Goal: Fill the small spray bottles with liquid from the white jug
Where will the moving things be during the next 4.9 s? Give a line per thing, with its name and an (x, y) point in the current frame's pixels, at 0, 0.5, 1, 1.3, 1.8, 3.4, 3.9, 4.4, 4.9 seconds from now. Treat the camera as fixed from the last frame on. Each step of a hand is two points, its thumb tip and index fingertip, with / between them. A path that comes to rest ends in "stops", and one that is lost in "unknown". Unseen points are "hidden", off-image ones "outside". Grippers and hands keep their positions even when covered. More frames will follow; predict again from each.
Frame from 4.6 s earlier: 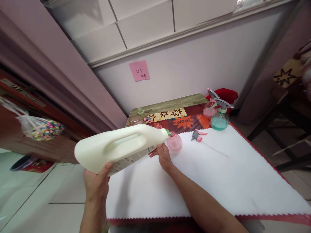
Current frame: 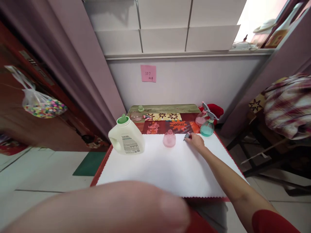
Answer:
grey and pink spray head: (188, 137) (189, 135) (203, 99) (180, 102) (171, 111) (177, 123) (170, 125) (172, 124) (178, 113)
right hand: (186, 139)/(189, 138) (188, 140)/(192, 141) (201, 108)/(198, 109) (179, 112)/(180, 111) (173, 119)/(173, 118) (174, 130)/(175, 129) (171, 132)/(170, 131) (172, 131)/(172, 130) (179, 120)/(176, 119)

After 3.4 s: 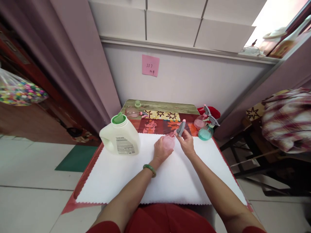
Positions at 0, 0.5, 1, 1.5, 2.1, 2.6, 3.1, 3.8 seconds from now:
pink spray bottle: (168, 142) (168, 142) (168, 143) (169, 139) (171, 148) (172, 150) (172, 147) (171, 146)
grey and pink spray head: (181, 128) (174, 129) (176, 129) (186, 120) (186, 119) (189, 119) (187, 119) (188, 123)
left hand: (172, 150)/(165, 137) (172, 150)/(165, 137) (172, 149)/(166, 136) (167, 144)/(161, 136) (163, 145)/(167, 138) (160, 143)/(170, 143) (161, 141)/(170, 143) (176, 159)/(154, 134)
right hand: (176, 134)/(176, 132) (172, 135)/(170, 134) (173, 134)/(172, 133) (185, 125)/(180, 124) (187, 125)/(180, 124) (194, 123)/(182, 124) (192, 124)/(181, 125) (190, 126)/(182, 128)

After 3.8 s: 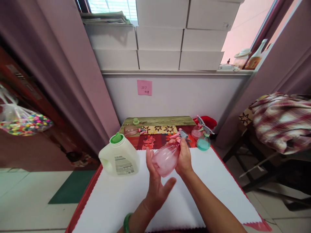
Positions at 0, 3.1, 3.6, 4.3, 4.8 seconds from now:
pink spray bottle: (166, 159) (163, 164) (163, 162) (178, 155) (211, 151)
grey and pink spray head: (181, 135) hidden (165, 149) (181, 141) (216, 137)
left hand: (172, 172)/(150, 149) (170, 168)/(164, 158) (169, 166)/(164, 158) (172, 172)/(161, 153) (172, 170)/(164, 156)

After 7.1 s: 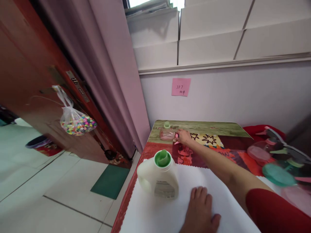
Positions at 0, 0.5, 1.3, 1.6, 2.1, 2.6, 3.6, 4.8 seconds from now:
pink spray bottle: (167, 135) (216, 168) outside outside outside (235, 217) (218, 200) (217, 198)
grey and pink spray head: (177, 137) (228, 153) (267, 200) (293, 228) (274, 200) (245, 198) (245, 187) (308, 160)
left hand: (222, 221)/(214, 198) (221, 206)/(208, 183) outside/(222, 200) outside/(230, 215) outside/(225, 195) (233, 218)/(214, 190) (201, 193)/(210, 192) (216, 207)/(204, 184)
right hand: (177, 138)/(177, 136) (233, 165)/(228, 159) (243, 209)/(237, 194) (259, 212)/(249, 215) (249, 185)/(244, 191) (224, 196)/(225, 193) (236, 181)/(228, 178) (286, 153)/(278, 157)

